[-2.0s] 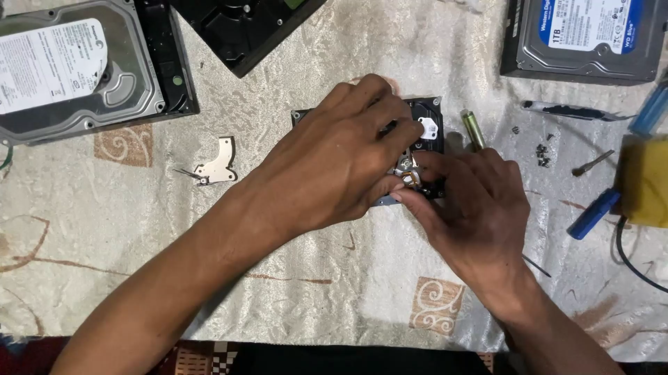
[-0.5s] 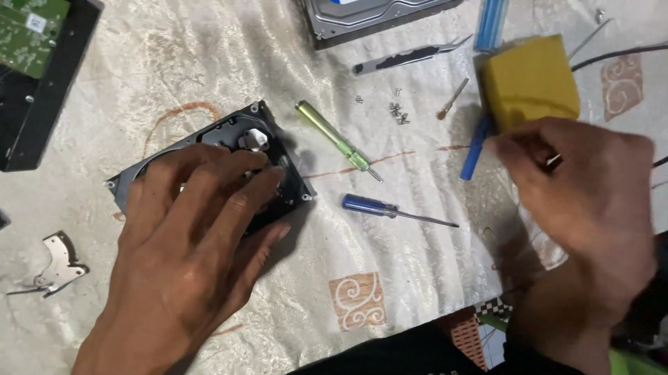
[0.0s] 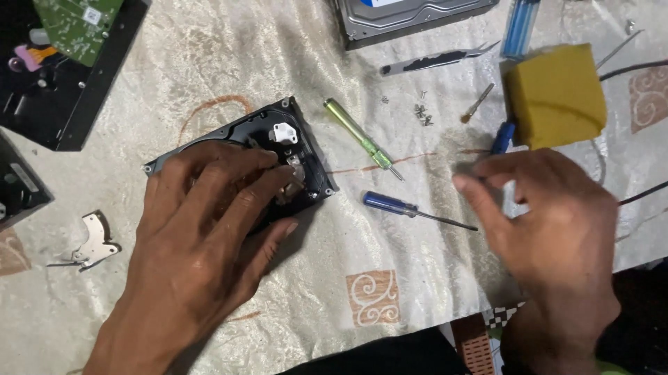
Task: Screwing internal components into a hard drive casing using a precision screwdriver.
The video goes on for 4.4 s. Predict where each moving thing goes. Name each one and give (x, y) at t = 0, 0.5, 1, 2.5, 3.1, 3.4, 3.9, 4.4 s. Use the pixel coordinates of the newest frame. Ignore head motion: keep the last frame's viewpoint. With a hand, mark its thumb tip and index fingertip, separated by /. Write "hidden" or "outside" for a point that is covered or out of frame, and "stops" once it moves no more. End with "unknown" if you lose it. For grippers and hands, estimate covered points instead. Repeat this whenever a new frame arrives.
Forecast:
blue-handled screwdriver: (413, 210) (431, 188) (288, 169) (272, 185) (249, 208) (208, 228) (245, 208) (227, 216)
metal hard drive actuator arm: (293, 173) (268, 190) (274, 192) (263, 193) stops
left hand: (295, 220)/(286, 167) (273, 217)/(249, 161) (280, 210)/(261, 173) (279, 214)/(245, 163) (274, 214)/(245, 164) (266, 212)/(248, 179) (262, 207)/(254, 170) (261, 207)/(252, 172)
right hand: (460, 177)/(485, 175) (426, 205)/(434, 172) (308, 166)/(311, 124) (287, 189)/(281, 151) (243, 228)/(342, 220) (234, 237)/(199, 176) (256, 226)/(301, 197) (247, 228)/(247, 184)

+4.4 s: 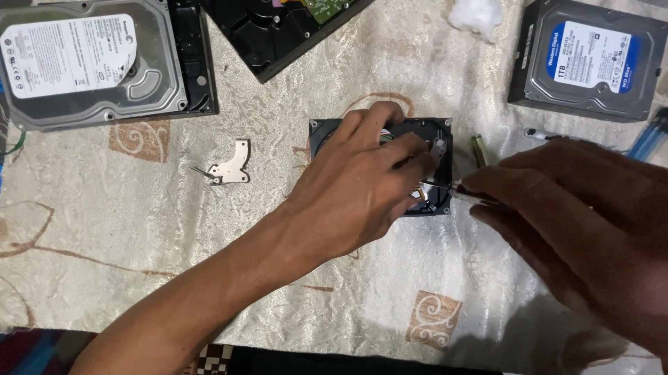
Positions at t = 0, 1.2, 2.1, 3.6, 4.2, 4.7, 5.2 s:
blue-handled screwdriver: (462, 191) (468, 188) (465, 187) (464, 190) (455, 184) (475, 178) hidden
metal hard drive actuator arm: (423, 187) (421, 185) (420, 186) (409, 184) stops
left hand: (410, 195)/(431, 163) (410, 195)/(419, 176) (413, 200)/(425, 162) (404, 201)/(410, 168) (402, 203)/(410, 171) (404, 201)/(409, 164) (400, 189)/(417, 126)
right hand: (459, 207)/(487, 173) (459, 203)/(527, 195) (463, 216)/(496, 175) (466, 238)/(478, 137) (456, 198)/(548, 200) (483, 196)/(534, 182) unknown

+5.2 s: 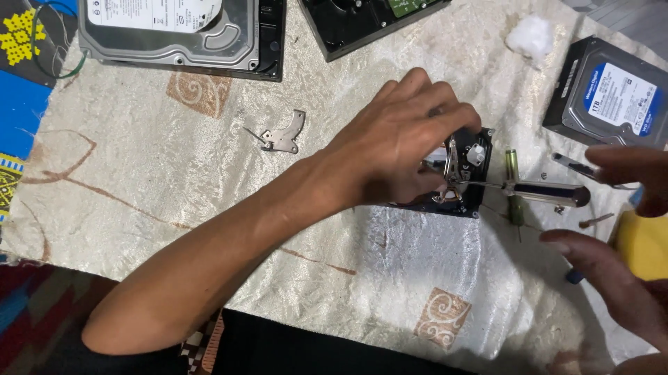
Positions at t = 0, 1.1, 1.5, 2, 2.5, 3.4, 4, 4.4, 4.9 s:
left hand: (442, 188)/(471, 132) (442, 178)/(467, 145) (437, 183)/(451, 158) (442, 189)/(451, 154) (438, 190)/(456, 152) (438, 189)/(449, 158) (444, 191)/(445, 153) (458, 174)/(461, 149) (462, 147)/(467, 121)

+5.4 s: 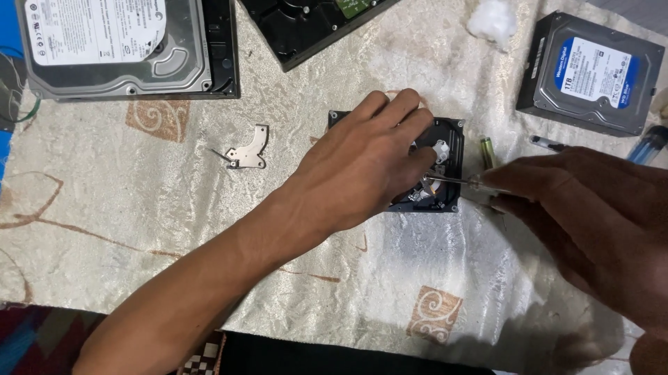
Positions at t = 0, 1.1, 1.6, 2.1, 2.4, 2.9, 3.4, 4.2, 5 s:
blue-handled screwdriver: (475, 183) (486, 181) (488, 181) (472, 183) (469, 179) (486, 180) (447, 176) (467, 189) (613, 145)
metal hard drive actuator arm: (427, 179) (428, 179) (429, 176) (430, 177) (429, 177) (430, 176) (428, 175) (441, 186) (436, 185)
left hand: (429, 159)/(426, 135) (421, 164)/(404, 172) (423, 159)/(418, 153) (425, 171)/(407, 180) (422, 162)/(420, 150) (417, 172)/(401, 178) (420, 163)/(417, 163) (426, 165)/(422, 155) (404, 237)/(450, 117)
right hand: (496, 215)/(483, 174) (468, 236)/(509, 153) (479, 204)/(526, 177) (480, 236)/(483, 155) (492, 208)/(477, 161) (462, 202)/(498, 159) (492, 172)/(490, 195) (512, 202)/(510, 192) (652, 170)/(618, 144)

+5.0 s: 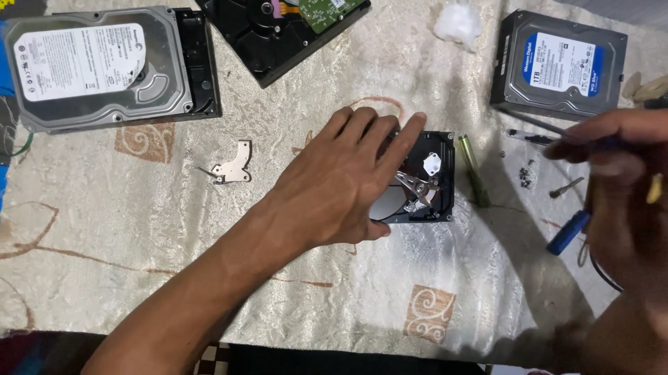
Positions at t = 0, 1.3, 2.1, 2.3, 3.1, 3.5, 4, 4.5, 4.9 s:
blue-handled screwdriver: (569, 134) (417, 198) (418, 198) (418, 198) (420, 203) (409, 198) (417, 205) (417, 208) (433, 216)
metal hard drive actuator arm: (414, 185) (405, 174) (405, 175) (405, 176) (407, 176) (411, 170) (405, 172) stops
left hand: (389, 238)/(419, 119) (377, 238)/(405, 124) (359, 219)/(382, 162) (359, 217)/(384, 161) (381, 157)/(381, 159) (386, 162)/(386, 116) (384, 162)/(381, 112) (384, 170)/(382, 113) (373, 187)/(372, 77)
right hand: (604, 155)/(576, 133) (411, 194)/(415, 178) (413, 192)/(417, 182) (412, 194)/(417, 182) (413, 197)/(416, 185) (406, 189)/(417, 183) (413, 195)/(412, 178) (417, 198)/(406, 184) (438, 200)/(420, 183)

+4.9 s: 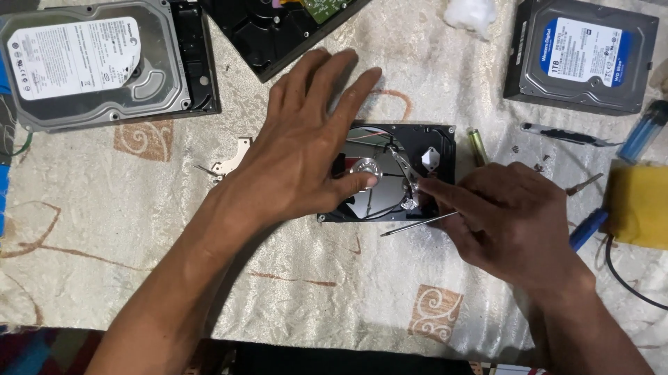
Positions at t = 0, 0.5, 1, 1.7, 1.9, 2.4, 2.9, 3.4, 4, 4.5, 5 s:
blue-handled screwdriver: (438, 218) (437, 222) (441, 222) (442, 222) (443, 222) (443, 223) (445, 223) (513, 159) (498, 144) (489, 154) (464, 189)
left hand: (375, 187)/(374, 72) (395, 162)/(376, 57) (354, 152)/(336, 33) (336, 155)/(325, 24) (353, 79)/(326, 4) (299, 119)/(310, 5) (362, 175)/(366, 39) (397, 118)/(378, 53) (417, 160)/(422, 159) (443, 154)/(449, 142) (381, 253)/(408, 125)
right hand: (444, 201)/(425, 184) (439, 203)/(419, 186) (441, 207)/(421, 185) (443, 208)/(421, 185) (445, 209)/(422, 186) (444, 212)/(422, 185) (447, 211)/(422, 185) (503, 161)/(496, 142) (499, 157)/(498, 146) (486, 164)/(488, 151) (457, 184)/(461, 172)

